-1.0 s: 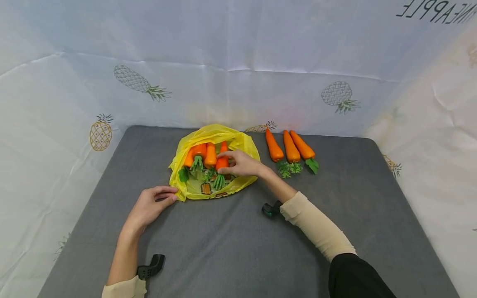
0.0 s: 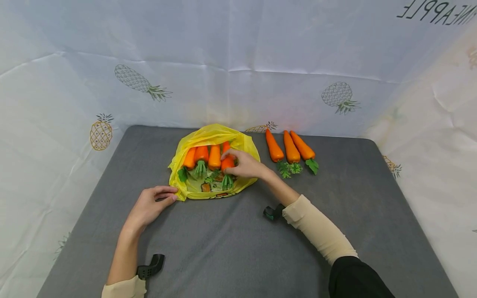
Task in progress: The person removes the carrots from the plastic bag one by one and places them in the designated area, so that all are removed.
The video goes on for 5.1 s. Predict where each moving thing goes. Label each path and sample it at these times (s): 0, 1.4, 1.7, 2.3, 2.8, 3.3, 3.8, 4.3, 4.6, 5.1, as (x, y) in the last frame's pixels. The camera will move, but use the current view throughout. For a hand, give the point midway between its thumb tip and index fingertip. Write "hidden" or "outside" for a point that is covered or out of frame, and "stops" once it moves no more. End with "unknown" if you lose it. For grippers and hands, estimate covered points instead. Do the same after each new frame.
dark orange carrot with green stalks: (227, 160) (221, 159) (221, 161) (238, 153) (262, 138) (288, 131) (309, 134) (318, 142) (317, 146) (312, 150)
right hand: (221, 166) (218, 167) (219, 173) (238, 166) (264, 152) (291, 141) (312, 142) (322, 148) (321, 151) (315, 155)

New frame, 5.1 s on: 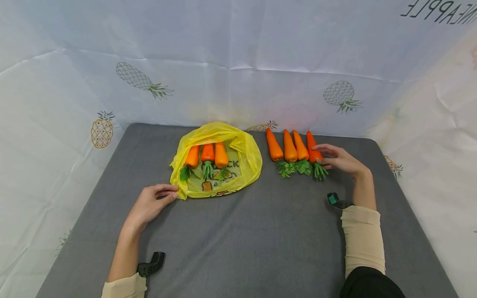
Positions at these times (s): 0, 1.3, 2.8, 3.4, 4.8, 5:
right hand: (316, 154) (313, 145) (272, 134) (241, 143) (214, 164) (215, 166)

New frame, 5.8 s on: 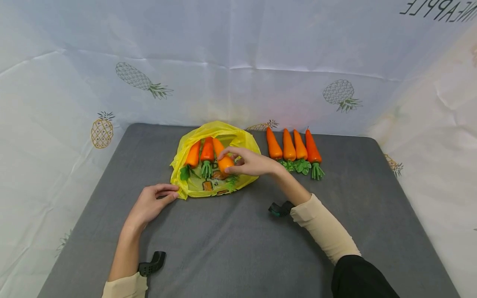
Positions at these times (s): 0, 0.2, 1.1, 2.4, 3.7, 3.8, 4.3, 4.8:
light orange carrot with frilly leaves: (223, 157) (226, 160) (248, 149) (313, 134) (323, 148) stops
right hand: (221, 166) (224, 168) (250, 158) (318, 140) (328, 150) stops

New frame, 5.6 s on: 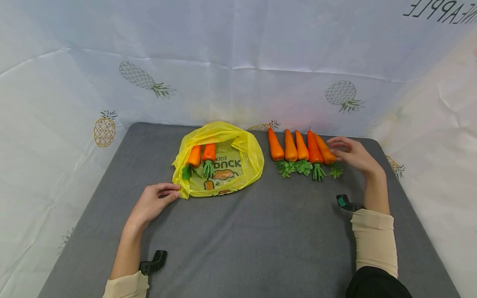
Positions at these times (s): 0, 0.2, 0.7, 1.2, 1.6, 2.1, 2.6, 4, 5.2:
dark orange carrot with green stalks: (209, 151) (209, 151) (209, 151) (209, 151) (209, 151) (209, 151) (209, 151) (212, 157) (222, 165)
right hand: (331, 147) (328, 146) (307, 141) (279, 142) (256, 141) (232, 144) (206, 152) (204, 162) (220, 178)

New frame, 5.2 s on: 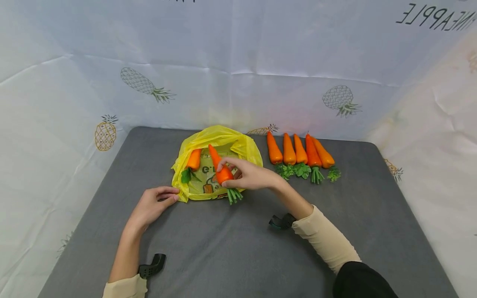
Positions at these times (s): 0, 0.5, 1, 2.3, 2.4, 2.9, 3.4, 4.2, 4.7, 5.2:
dark orange carrot with green stalks: (221, 168) (238, 165) (262, 167) (272, 188) stops
right hand: (219, 181) (238, 179) (261, 181) (271, 201) (271, 202) (271, 201) (274, 188) (249, 173) (231, 165) (208, 162)

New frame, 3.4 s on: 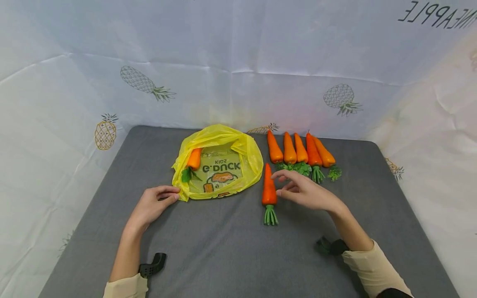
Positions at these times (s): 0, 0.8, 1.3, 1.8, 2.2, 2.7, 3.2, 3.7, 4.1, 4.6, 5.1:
orange carrot with broad leaf: (195, 157) (195, 157) (195, 157) (195, 157) (195, 157) (195, 158) (200, 158) (204, 160) (208, 163) (215, 166) (231, 164)
right hand: (275, 187) (250, 172) (231, 164) (209, 161) (199, 158) (189, 161) (192, 165) (197, 167) (203, 171) (214, 178) (231, 179)

